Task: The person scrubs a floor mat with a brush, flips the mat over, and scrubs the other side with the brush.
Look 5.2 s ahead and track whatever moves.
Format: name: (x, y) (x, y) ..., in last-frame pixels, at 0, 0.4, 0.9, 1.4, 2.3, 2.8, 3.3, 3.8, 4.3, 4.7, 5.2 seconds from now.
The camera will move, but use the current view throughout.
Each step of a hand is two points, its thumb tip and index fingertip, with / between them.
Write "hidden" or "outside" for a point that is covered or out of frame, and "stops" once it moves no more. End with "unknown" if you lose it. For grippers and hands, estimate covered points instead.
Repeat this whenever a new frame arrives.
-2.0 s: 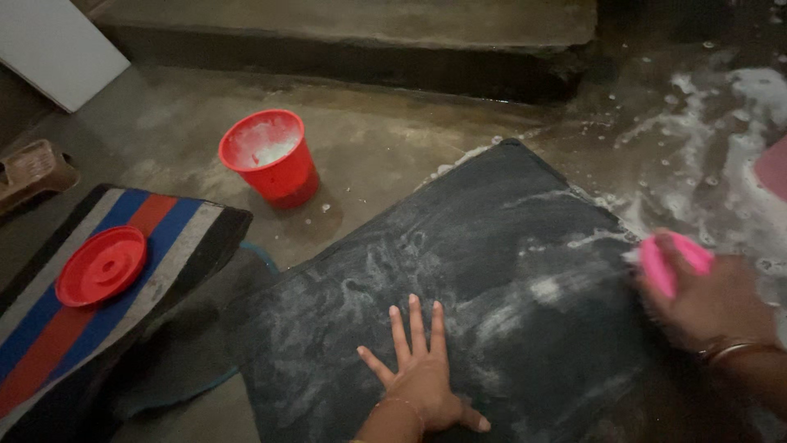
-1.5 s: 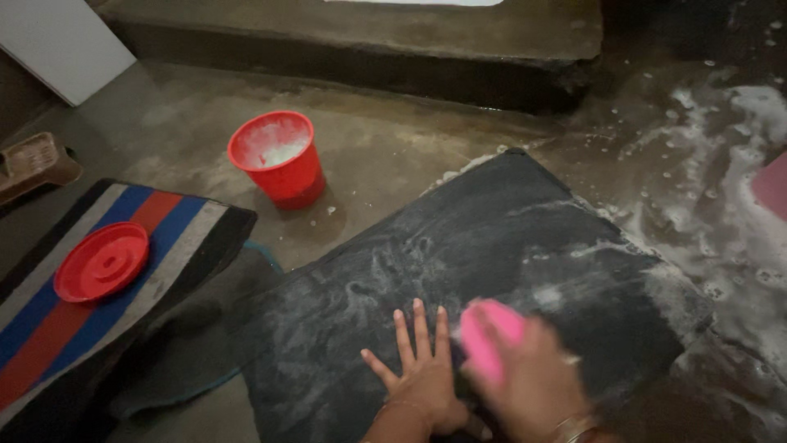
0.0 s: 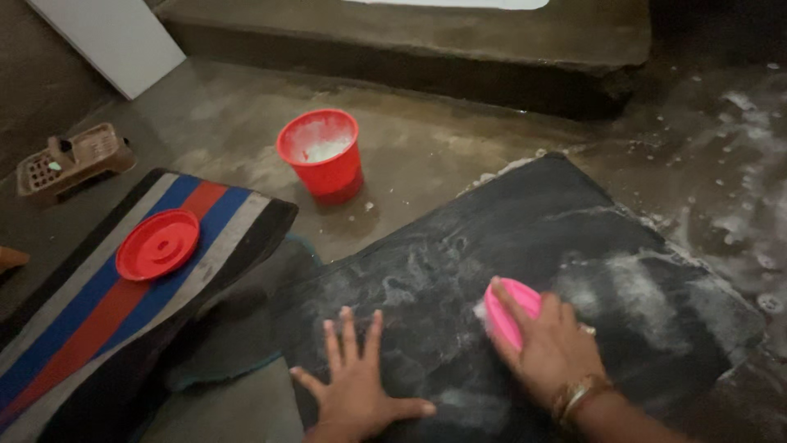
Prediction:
pink scrub brush: (514, 315) (524, 279) (430, 376) (414, 340) (376, 247) (337, 273) (344, 338) (373, 418) (414, 387) (531, 330) (446, 412)
left hand: (437, 419)/(379, 315) (419, 427)/(360, 327) outside/(364, 334) outside/(363, 336) (398, 382)/(330, 296) (395, 388)/(327, 300) (339, 338)/(322, 298) (335, 347)/(329, 312) (388, 405)/(360, 353) outside/(363, 361) outside/(361, 363)
right hand: (493, 335)/(492, 278) (497, 299)/(509, 247) (412, 417)/(408, 343) (397, 369)/(390, 307) (357, 268)/(359, 226) (329, 295)/(324, 248) (341, 377)/(318, 321) outside/(340, 397) (405, 434)/(384, 358) (509, 356)/(507, 302) (426, 437)/(437, 376)

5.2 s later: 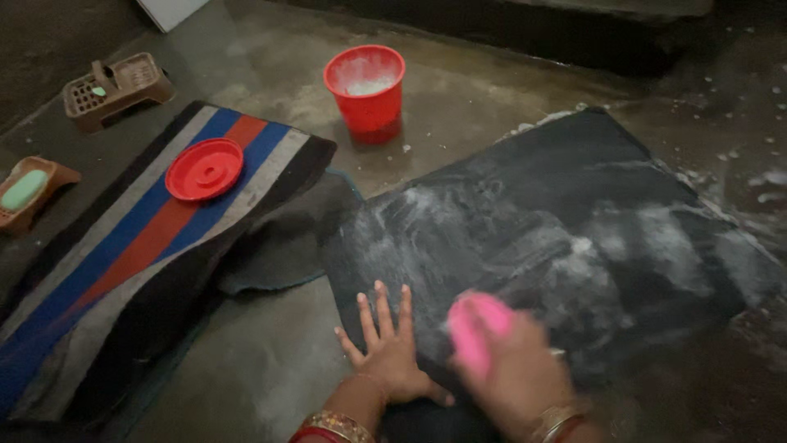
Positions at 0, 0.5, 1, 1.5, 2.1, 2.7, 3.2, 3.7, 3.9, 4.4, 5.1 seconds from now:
pink scrub brush: (481, 332) (552, 324) (751, 246) (463, 330) (748, 221) (501, 197) (697, 164) (470, 177) (522, 129) (667, 137) (509, 289)
left hand: (450, 402)/(398, 290) (452, 405)/(400, 288) (449, 406)/(396, 289) (457, 401)/(403, 284) (488, 324)/(444, 243) (517, 299)/(447, 224) (514, 304)/(438, 223) (516, 309)/(441, 225) (514, 307)/(440, 223) (510, 302)/(442, 222) (488, 332)/(449, 235)
right hand: (461, 351)/(473, 302) (529, 354)/(523, 289) (697, 256)/(732, 214) (459, 327)/(456, 285) (695, 225)/(741, 188) (485, 219)/(488, 179) (652, 163)/(699, 134) (457, 197)/(455, 152) (502, 142)/(523, 120) (634, 148)/(668, 119) (488, 315)/(495, 254)

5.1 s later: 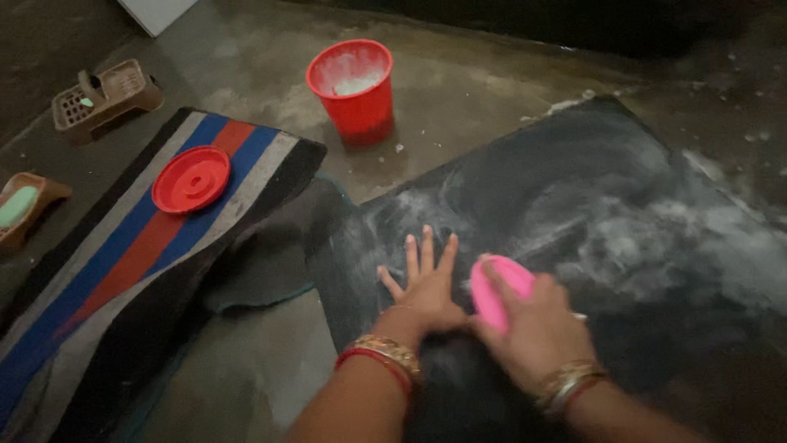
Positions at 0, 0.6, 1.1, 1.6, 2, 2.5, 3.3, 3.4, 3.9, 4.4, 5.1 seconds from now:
pink scrub brush: (503, 294) (599, 281) (662, 240) (498, 284) (494, 292) (495, 293) (399, 292) (397, 303) (379, 312) (427, 348) (587, 199)
left hand: (482, 339)/(442, 237) (478, 397)/(430, 275) (481, 407)/(432, 282) (468, 331)/(440, 260) (474, 215)/(443, 202) (543, 141)/(508, 135) (414, 232)/(401, 226) (409, 244)/(392, 237) (400, 255)/(390, 245) (403, 270)/(392, 249) (419, 314)/(394, 251)
right hand: (481, 321)/(488, 257) (580, 309)/(583, 257) (629, 257)/(660, 214) (479, 316)/(474, 252) (477, 319)/(471, 260) (478, 321)/(472, 261) (388, 330)/(374, 267) (393, 347)/(373, 284) (378, 355)/(355, 302) (432, 391)/(401, 336) (554, 220)/(583, 175)

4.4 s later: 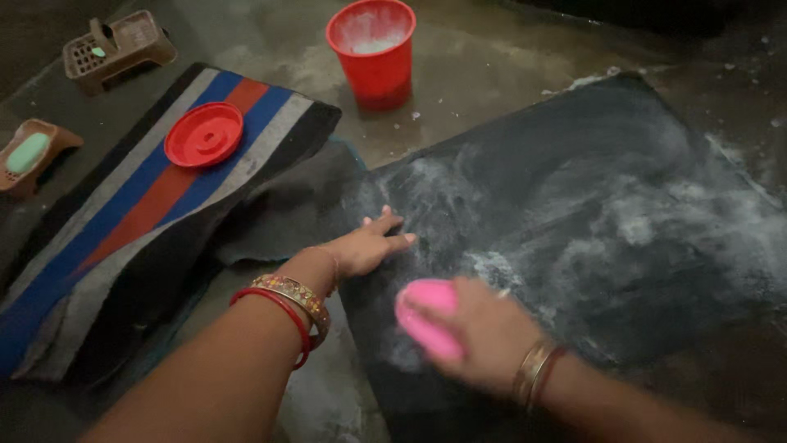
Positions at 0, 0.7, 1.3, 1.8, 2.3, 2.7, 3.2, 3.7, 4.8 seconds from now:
pink scrub brush: (432, 316) (600, 181) (518, 205) (666, 190) (462, 180) (555, 117) (567, 131) (549, 99) (516, 169)
left hand: (411, 242)/(400, 222) (425, 284)/(402, 223) (464, 306)/(404, 214) (469, 309)/(407, 217) (467, 235)/(422, 165) (487, 234)/(440, 158) (487, 234)/(441, 159) (488, 234)/(426, 157) (486, 231)/(425, 155)
right hand: (434, 357)/(407, 303) (565, 200)/(598, 157) (498, 234)/(509, 189) (630, 196)/(663, 170) (450, 206)/(445, 162) (531, 139)/(547, 100) (541, 146)/(565, 114) (522, 118)/(539, 88) (490, 190)/(506, 145)

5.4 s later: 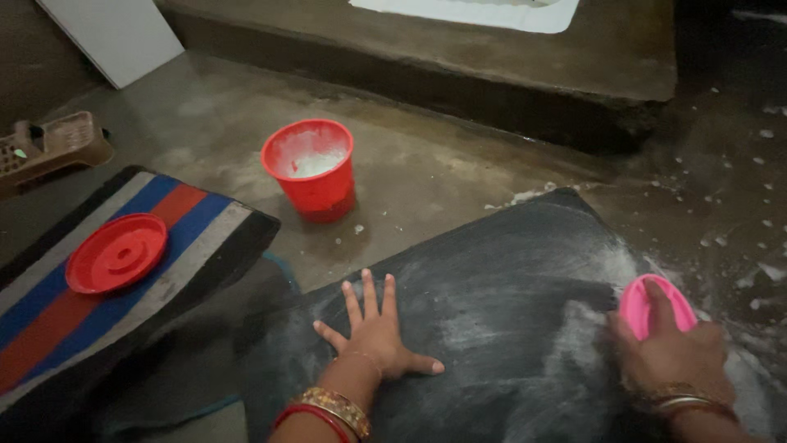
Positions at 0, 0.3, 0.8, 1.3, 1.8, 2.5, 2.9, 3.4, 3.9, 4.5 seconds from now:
pink scrub brush: (655, 311) (537, 335) (566, 367) (661, 381) (486, 415) (610, 400) outside (681, 376) (484, 405) (658, 345)
left hand: (442, 375)/(383, 280) (445, 389)/(395, 295) outside/(405, 336) outside/(397, 358) outside/(399, 358) outside/(397, 359) stops
right hand: (606, 318)/(652, 283) (496, 354)/(529, 303) (543, 402)/(555, 335) (617, 391)/(665, 347) outside/(469, 375) (578, 413)/(608, 391) outside/(487, 403) (637, 386)/(684, 359) (471, 442)/(471, 371) (629, 351)/(660, 320)

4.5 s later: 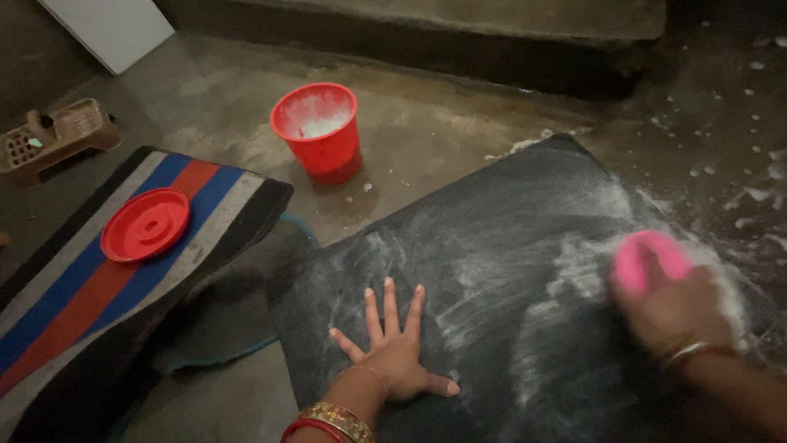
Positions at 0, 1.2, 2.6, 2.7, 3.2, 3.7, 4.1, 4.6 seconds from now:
pink scrub brush: (649, 265) (551, 299) (550, 298) (549, 298) (549, 297) (478, 326) (663, 276) (519, 353)
right hand: (623, 272)/(652, 244) (515, 323)/(537, 265) (515, 322)/(539, 268) (514, 321)/(540, 268) (514, 321)/(537, 266) (462, 359)/(459, 292) (638, 306)/(630, 265) (559, 359)/(572, 328)

